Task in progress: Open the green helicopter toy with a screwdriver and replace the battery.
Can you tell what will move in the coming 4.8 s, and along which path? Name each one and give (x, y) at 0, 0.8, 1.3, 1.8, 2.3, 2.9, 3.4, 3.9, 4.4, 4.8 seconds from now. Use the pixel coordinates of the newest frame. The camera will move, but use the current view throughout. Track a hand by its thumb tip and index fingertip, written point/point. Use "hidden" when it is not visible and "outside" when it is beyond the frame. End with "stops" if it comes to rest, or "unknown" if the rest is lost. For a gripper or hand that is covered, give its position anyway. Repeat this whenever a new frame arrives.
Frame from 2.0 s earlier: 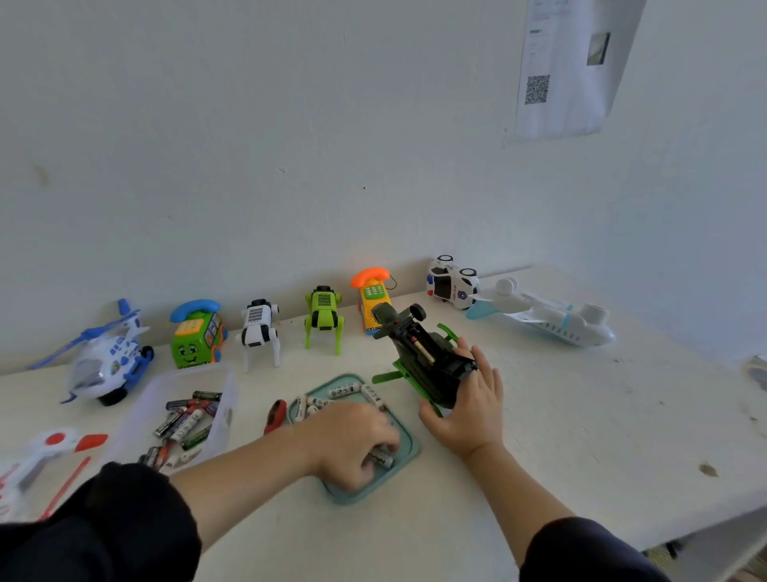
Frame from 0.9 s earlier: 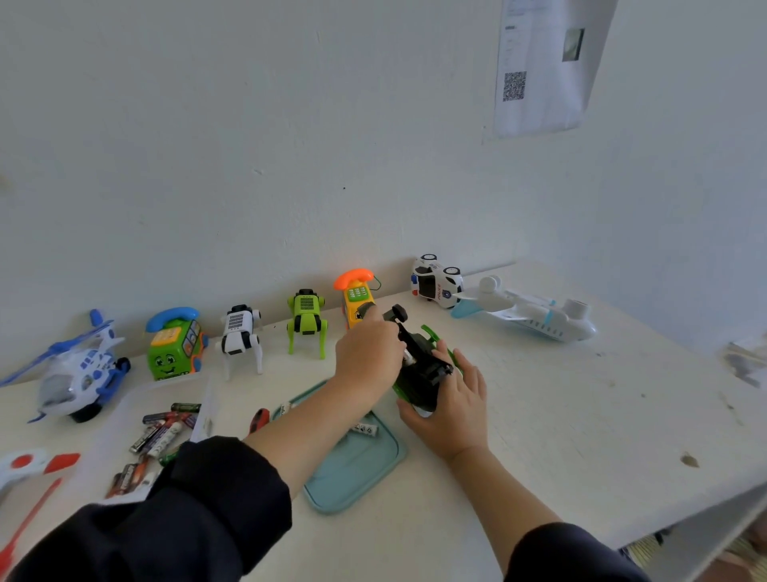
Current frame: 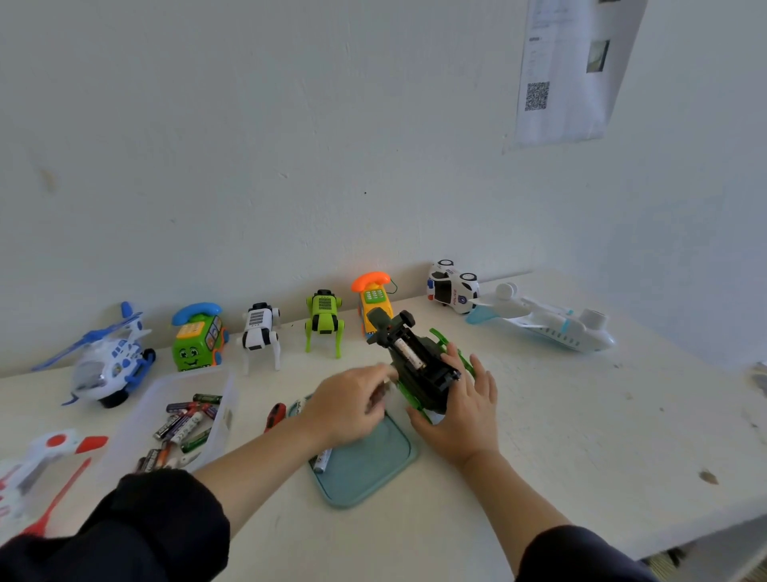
green toy helicopter: (419, 366) (426, 375) (428, 371) (429, 373) (407, 357) (398, 348) (395, 355) stops
red-handled screwdriver: (276, 418) (276, 418) (276, 418) (276, 418) (276, 418) (276, 418) (281, 357) (331, 292) (336, 291) (339, 283)
white AA battery: (410, 354) (417, 349) (422, 345) (417, 350) (401, 337) hidden hidden hidden hidden hidden
white AA battery: (379, 394) (402, 365) (414, 349) (414, 360) (396, 341) hidden hidden hidden hidden hidden
left hand: (386, 390)/(399, 371) (422, 357)/(427, 351) (434, 358)/(405, 312) (424, 347)/(404, 326) (353, 303)/(388, 335) (289, 368)/(281, 369) (289, 334)/(290, 331) (323, 284)/(317, 271) (328, 282)/(321, 269) (339, 276)/(332, 258)
right hand: (409, 406)/(440, 355) (410, 406)/(437, 355) (413, 404)/(443, 352) (416, 404)/(448, 348) (421, 388)/(408, 324) (408, 361)/(396, 326) (395, 341)/(392, 333) stops

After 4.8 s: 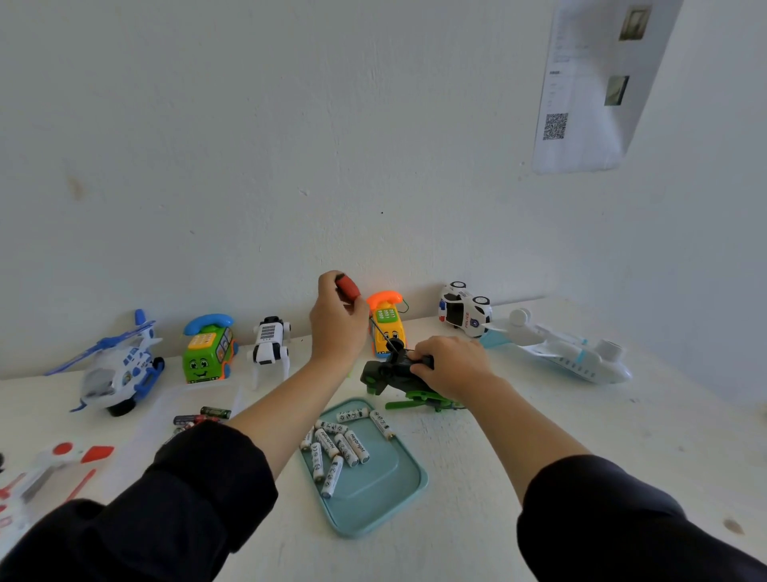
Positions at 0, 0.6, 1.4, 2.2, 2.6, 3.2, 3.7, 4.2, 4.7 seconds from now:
red-handled screwdriver: (362, 307) (397, 292) (405, 291) (405, 293) (404, 289) (398, 294) stops
left hand: (356, 296)/(350, 278) (403, 265)/(397, 247) (404, 263)/(409, 262) (422, 263)/(405, 269) (419, 262)/(404, 267) (399, 258)/(395, 259) (408, 263)/(400, 267) (408, 265)/(408, 255) (412, 274)/(388, 259)
right hand: (409, 360)/(406, 354) (412, 351)/(412, 352) (413, 350)/(410, 348) (412, 351)/(409, 348) (414, 353)/(410, 350) (401, 371)/(407, 340) (399, 379)/(405, 330) (397, 380)/(405, 335) (400, 370)/(407, 335)

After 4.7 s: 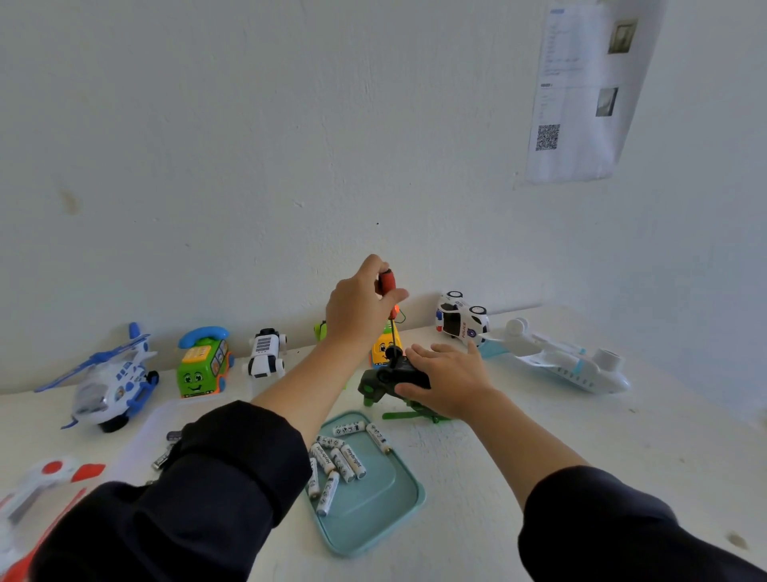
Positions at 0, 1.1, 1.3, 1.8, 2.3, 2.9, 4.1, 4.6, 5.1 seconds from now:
green toy helicopter: (404, 386) (403, 391) (402, 391) (401, 393) (404, 389) (421, 332) outside (18, 394) (14, 393)
red-handled screwdriver: (391, 307) (383, 326) (374, 324) (347, 336) (275, 412) (260, 466) stops
left hand: (406, 286)/(382, 272) (390, 321)/(381, 302) (379, 311)/(370, 295) (335, 317)/(322, 306) (279, 379)/(276, 374) (302, 434)/(282, 408) (2, 433)/outside (39, 401)/outside (19, 411)/outside
right hand: (395, 383)/(402, 347) (407, 376)/(408, 360) (407, 376)/(408, 361) (406, 377)/(408, 360) (410, 371)/(415, 360) (417, 324)/(428, 311) (126, 425)/(159, 409) (132, 422)/(166, 404) (136, 423)/(160, 393)

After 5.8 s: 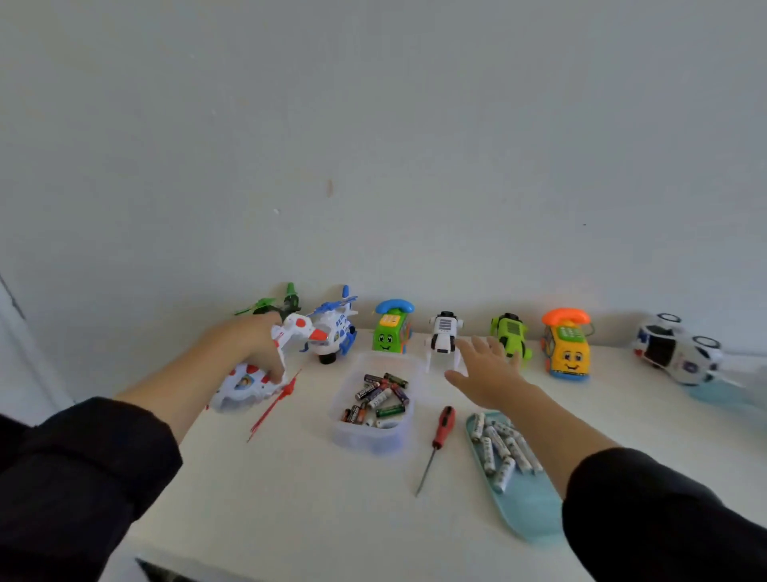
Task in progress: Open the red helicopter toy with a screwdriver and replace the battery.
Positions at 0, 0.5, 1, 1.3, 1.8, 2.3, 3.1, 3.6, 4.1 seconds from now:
red and white toy helicopter: (261, 370) (603, 387) (757, 487) outside outside outside outside stops
red-handled screwdriver: (437, 442) (437, 442) (437, 442) hidden hidden hidden (704, 350) (731, 374) (625, 383)
left hand: (279, 382)/(275, 340) (638, 369)/(574, 332) (737, 416)/(698, 426) (524, 400)/(509, 384) (458, 392)/(454, 388) (727, 471)/(713, 412) (663, 314)/(646, 305) (692, 344)/(676, 333) (584, 362)/(579, 358)
right hand: (446, 368)/(455, 336) (641, 354)/(620, 379) outside (703, 431)/(731, 440) (739, 462)/(713, 430) outside/(738, 437) (751, 455)/(744, 430) (740, 455)/(734, 424) (734, 450)/(722, 404)

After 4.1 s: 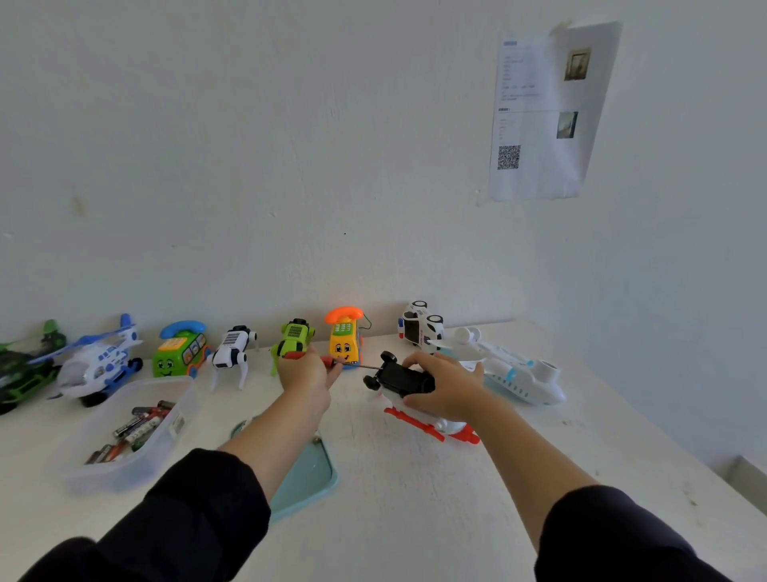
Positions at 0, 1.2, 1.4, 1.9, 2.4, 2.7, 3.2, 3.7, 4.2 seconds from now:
red and white toy helicopter: (423, 397) (421, 403) (421, 396) (409, 390) (404, 390) (404, 389) (401, 390) (386, 393) (388, 381)
red-handled screwdriver: (332, 361) (392, 356) (390, 351) (345, 342) (348, 356) (337, 361) (315, 330) (324, 386) (352, 351)
red AA battery: hidden (407, 407) (409, 398) (399, 389) (394, 390) (395, 390) (391, 390) (375, 391) (374, 376)
red AA battery: hidden (407, 399) (409, 391) (401, 383) (397, 384) (398, 384) (394, 384) (378, 385) hidden
left hand: (312, 350)/(311, 348) (381, 326)/(378, 331) (378, 324)/(373, 325) (346, 317)/(335, 313) (357, 340)/(347, 332) (335, 338)/(325, 336) (307, 307)/(297, 298) (360, 384)/(361, 371) (371, 363)/(369, 353)
right hand: (402, 396)/(401, 362) (421, 417)/(427, 368) (422, 404)/(426, 364) (412, 395)/(423, 365) (404, 401)/(411, 374) (405, 396)/(413, 373) (403, 396)/(412, 377) (382, 395)/(391, 376) (382, 381)/(392, 364)

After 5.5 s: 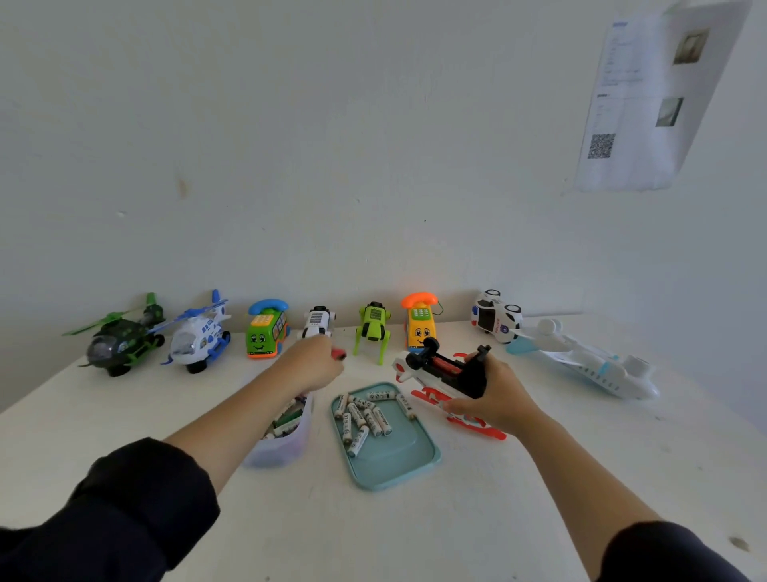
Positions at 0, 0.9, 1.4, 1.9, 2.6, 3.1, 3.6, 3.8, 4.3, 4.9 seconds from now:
red and white toy helicopter: (453, 382) (456, 386) (454, 386) (450, 383) (445, 378) (439, 380) (438, 379) (436, 378) (441, 377) (435, 379)
red-handled screwdriver: (333, 354) (439, 335) (448, 334) (374, 356) (236, 377) (395, 325) (403, 322) (384, 326) (375, 325) (394, 324)
left hand: (337, 363)/(331, 368) (440, 315)/(430, 309) (459, 335)/(451, 328) (433, 373)/(433, 356) (289, 366)/(289, 368) (392, 304)/(388, 308) (413, 314)/(407, 318) (378, 305)/(378, 312) (359, 298)/(363, 306) (391, 302)/(388, 304)

